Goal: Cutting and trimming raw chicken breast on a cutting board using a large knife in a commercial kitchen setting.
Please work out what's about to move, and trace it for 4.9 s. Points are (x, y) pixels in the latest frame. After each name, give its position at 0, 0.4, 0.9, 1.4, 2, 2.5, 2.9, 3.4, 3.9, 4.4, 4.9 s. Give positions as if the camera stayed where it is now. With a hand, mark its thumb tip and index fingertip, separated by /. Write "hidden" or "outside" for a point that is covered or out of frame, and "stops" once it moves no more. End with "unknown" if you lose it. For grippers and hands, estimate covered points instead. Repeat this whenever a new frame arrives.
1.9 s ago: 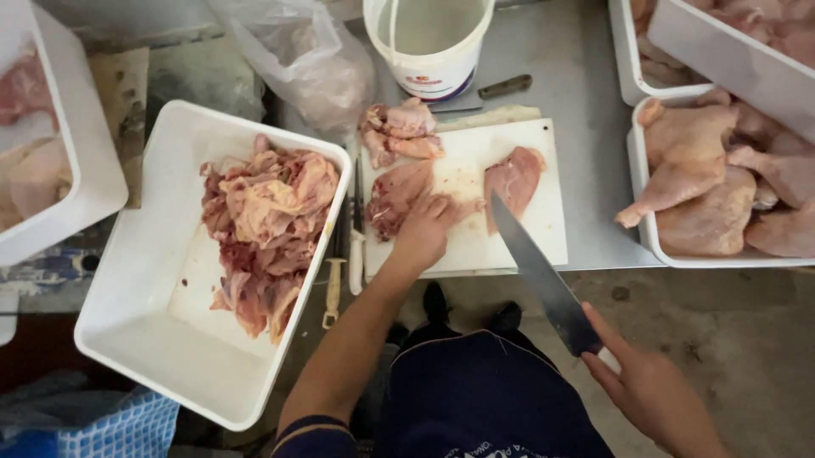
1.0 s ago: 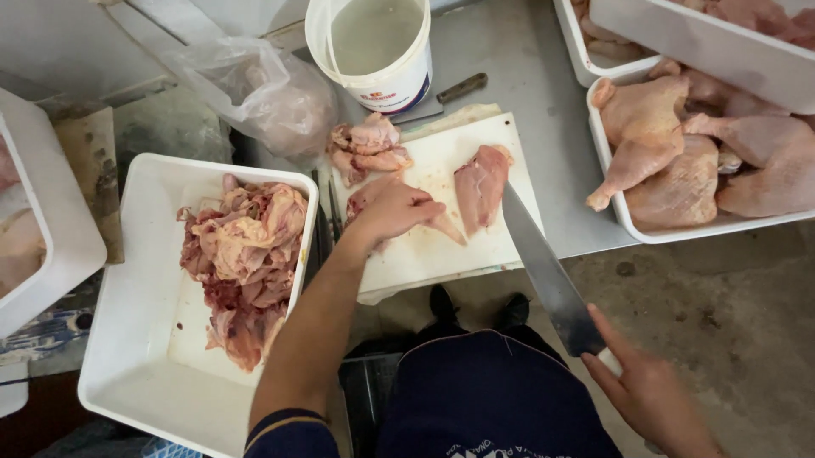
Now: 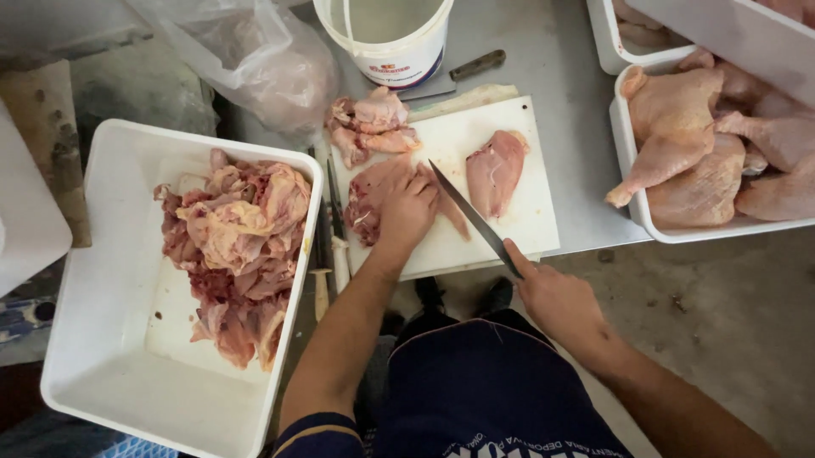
large white-handled knife: (494, 242) (487, 237) (556, 247) (542, 278) (560, 288) (600, 307) (592, 307) (546, 253) (524, 203) (562, 301) (587, 274)
left hand: (439, 194)/(436, 188) (438, 197)/(434, 194) (426, 171)/(431, 155) (482, 215)/(475, 221) (239, 223)/(207, 201) (504, 156)/(513, 143) (516, 145)/(516, 153) (511, 140)/(515, 147) (524, 134)/(527, 140) (318, 90)/(359, 69) (375, 195)/(366, 170)
right hand: (522, 286)/(506, 242) (523, 285)/(498, 243) (613, 316)/(586, 282) (615, 329)/(577, 298) (594, 342)/(591, 305) (608, 362)/(614, 363) (599, 358)/(596, 350) (558, 278)/(561, 247) (535, 216)/(539, 194) (584, 335)/(586, 292) (608, 314)/(614, 269)

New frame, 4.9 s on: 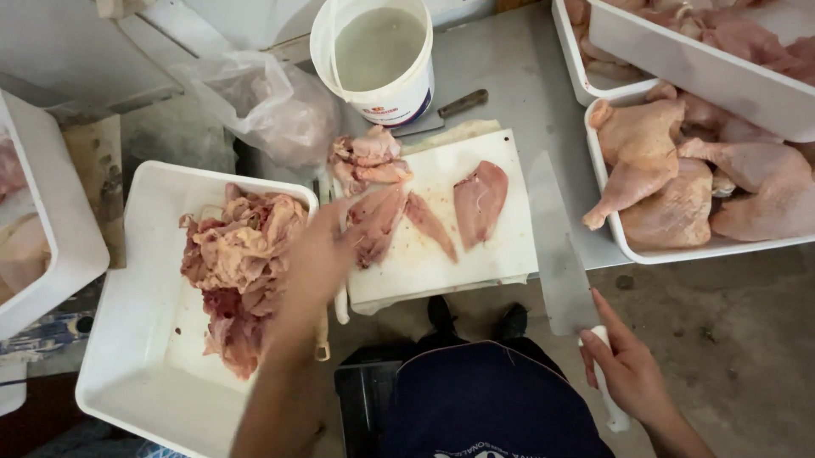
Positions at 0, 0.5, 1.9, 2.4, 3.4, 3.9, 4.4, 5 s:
large white-handled knife: (568, 293) (613, 329) (575, 366) (535, 230) (494, 251) (473, 301) (495, 329) (463, 337)
smooth pink chicken breast: (479, 202) (479, 202) (460, 215) (482, 231) stops
narrow chicken tender strip: (430, 225) (441, 234) (461, 154) stops
thin chicken slice: hidden hidden hidden hidden hidden hidden (446, 201) (426, 194)
left hand: (359, 218)/(355, 196) (448, 255)/(415, 239) (450, 208)/(470, 215) (485, 202)/(497, 188) (506, 267)/(499, 212) (503, 258)/(497, 212) (443, 205)/(444, 203) (419, 177)/(428, 181)
right hand: (588, 332)/(596, 288) (625, 376)/(642, 333) (572, 421)/(605, 384) (527, 262)/(541, 266) (484, 281)/(501, 286) (467, 322)/(485, 326) (494, 376)/(508, 375) (465, 380)/(479, 378)

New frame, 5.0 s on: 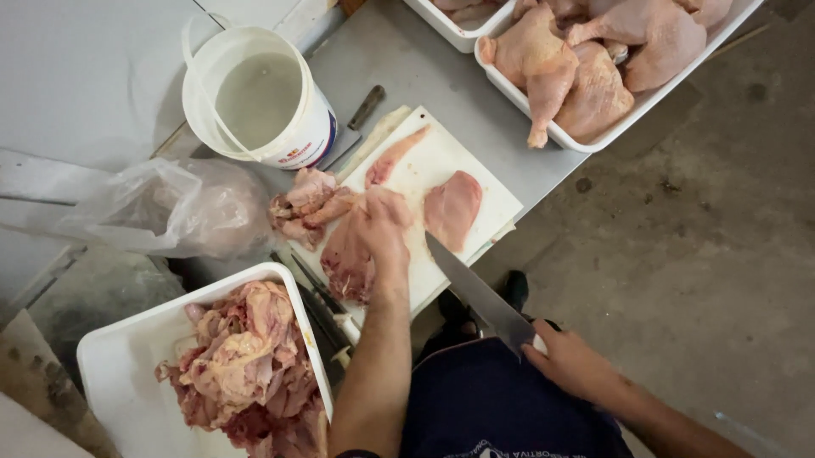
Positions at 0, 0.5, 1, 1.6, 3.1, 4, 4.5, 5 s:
large white-handled knife: (497, 312) (534, 247) (491, 178) (495, 236) (471, 241) (554, 251) (553, 244) (509, 218)
smooth pink chicken breast: (452, 210) (452, 210) (452, 210) (452, 210) (452, 210) (468, 203) (460, 211) (473, 191)
thin chicken slice: (386, 207) (397, 169) (397, 169) (397, 169) (397, 169) hidden hidden hidden
thin chicken slice: hidden hidden hidden hidden (421, 218) (396, 164) stops
left hand: (371, 195)/(381, 194) (377, 178)/(352, 170) (499, 210)/(464, 179) (510, 214)/(465, 174) (404, 210)/(400, 205) (457, 186)/(452, 160) (463, 212)/(460, 201) (461, 216)/(439, 206)
right hand: (523, 348)/(533, 338) (545, 285)/(562, 281) (494, 203)/(508, 207) (499, 258)/(513, 245) (491, 275)/(505, 268) (567, 293)/(584, 288) (559, 285)/(575, 290) (513, 245)/(527, 256)

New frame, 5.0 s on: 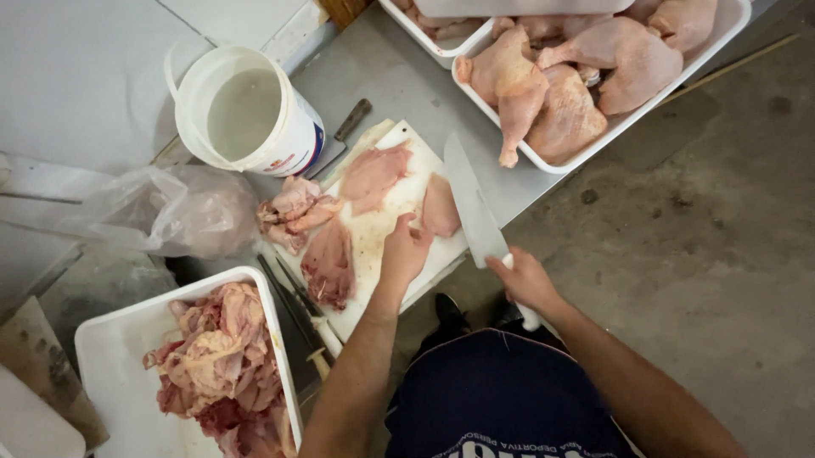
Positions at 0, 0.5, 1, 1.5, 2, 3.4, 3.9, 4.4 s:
large white-handled knife: (483, 232) (478, 229) (474, 261) (499, 312) (477, 268) (600, 309) (603, 299) (606, 288)
smooth pink chicken breast: (439, 206) (442, 205) (442, 205) (442, 205) (442, 205) (400, 172) outside hidden
left hand: (436, 227)/(418, 215) (470, 228)/(432, 194) (473, 231)/(431, 193) (448, 227)/(428, 193) (414, 214)/(406, 207) (416, 185)/(417, 165) outside (359, 153)/(356, 149)
right hand: (484, 259)/(499, 270) (478, 257)/(496, 268) (469, 287)/(493, 292) (514, 341)/(525, 327) (489, 299)/(497, 302) (603, 344)/(617, 334) unknown

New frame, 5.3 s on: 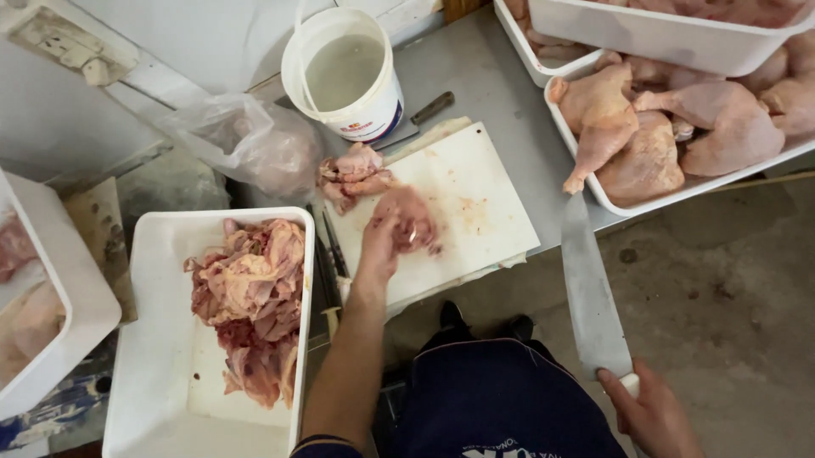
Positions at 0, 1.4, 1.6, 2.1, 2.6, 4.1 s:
large white-handled knife: (599, 328) (532, 330) (521, 330) (518, 313) (509, 270) (498, 257)
ragged dark-pink chicken breast: (410, 221) (443, 201) (442, 200) (434, 194) (432, 196) (425, 199)
left hand: (399, 205)/(406, 202) (473, 261)/(487, 219) (465, 243)/(483, 213) (475, 222)/(481, 207) (481, 224)/(478, 204) (461, 231)/(459, 217)
right hand: (603, 372)/(607, 383) (552, 383)/(571, 380) (543, 382)/(565, 380) (519, 368)/(543, 373) (505, 313)/(530, 324) (513, 301)/(534, 298)

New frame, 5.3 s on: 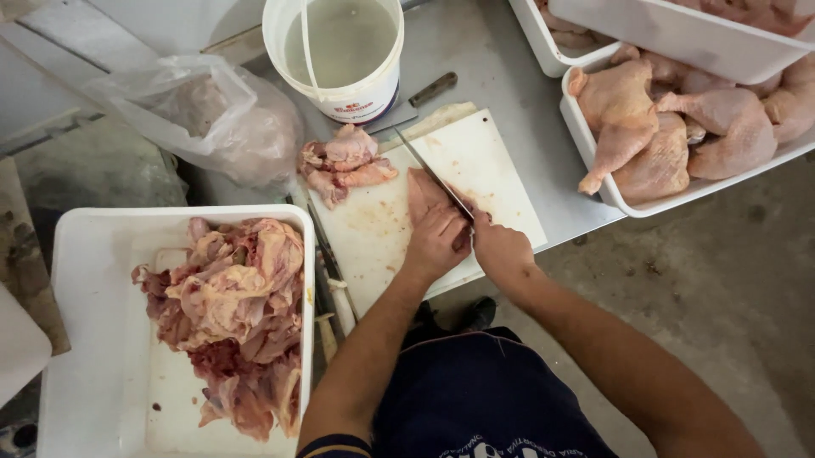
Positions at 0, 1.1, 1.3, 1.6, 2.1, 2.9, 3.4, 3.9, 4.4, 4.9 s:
large white-handled knife: (456, 201) (586, 251) (567, 242) (554, 245) (632, 279) (625, 283) (605, 296) (554, 279) (510, 231) (514, 312)
ragged dark-pink chicken breast: (433, 204) (440, 252) (440, 252) (440, 252) (457, 221) (504, 194) (563, 209) (518, 208) (480, 194) (481, 195)
bloody chicken trimming: (467, 204) (439, 209) (277, 298) hidden hidden hidden hidden hidden hidden hidden
left hand: (471, 236)/(467, 222) (444, 236)/(431, 209) (293, 305)/(271, 292) (357, 303)/(322, 282) (446, 223)/(443, 230) (521, 208)/(500, 203) (519, 245)/(500, 169) (492, 225)/(488, 195) (486, 217)/(481, 187) (481, 219)/(479, 186)
right hand: (481, 236)/(487, 222) (589, 314)/(606, 320) (579, 308)/(596, 308) (572, 305)/(581, 296) (628, 340)/(638, 346) (629, 342)/(634, 345) (623, 352)/(622, 346) (565, 326)/(573, 319) (512, 260)/(527, 219) (529, 354)/(535, 304)

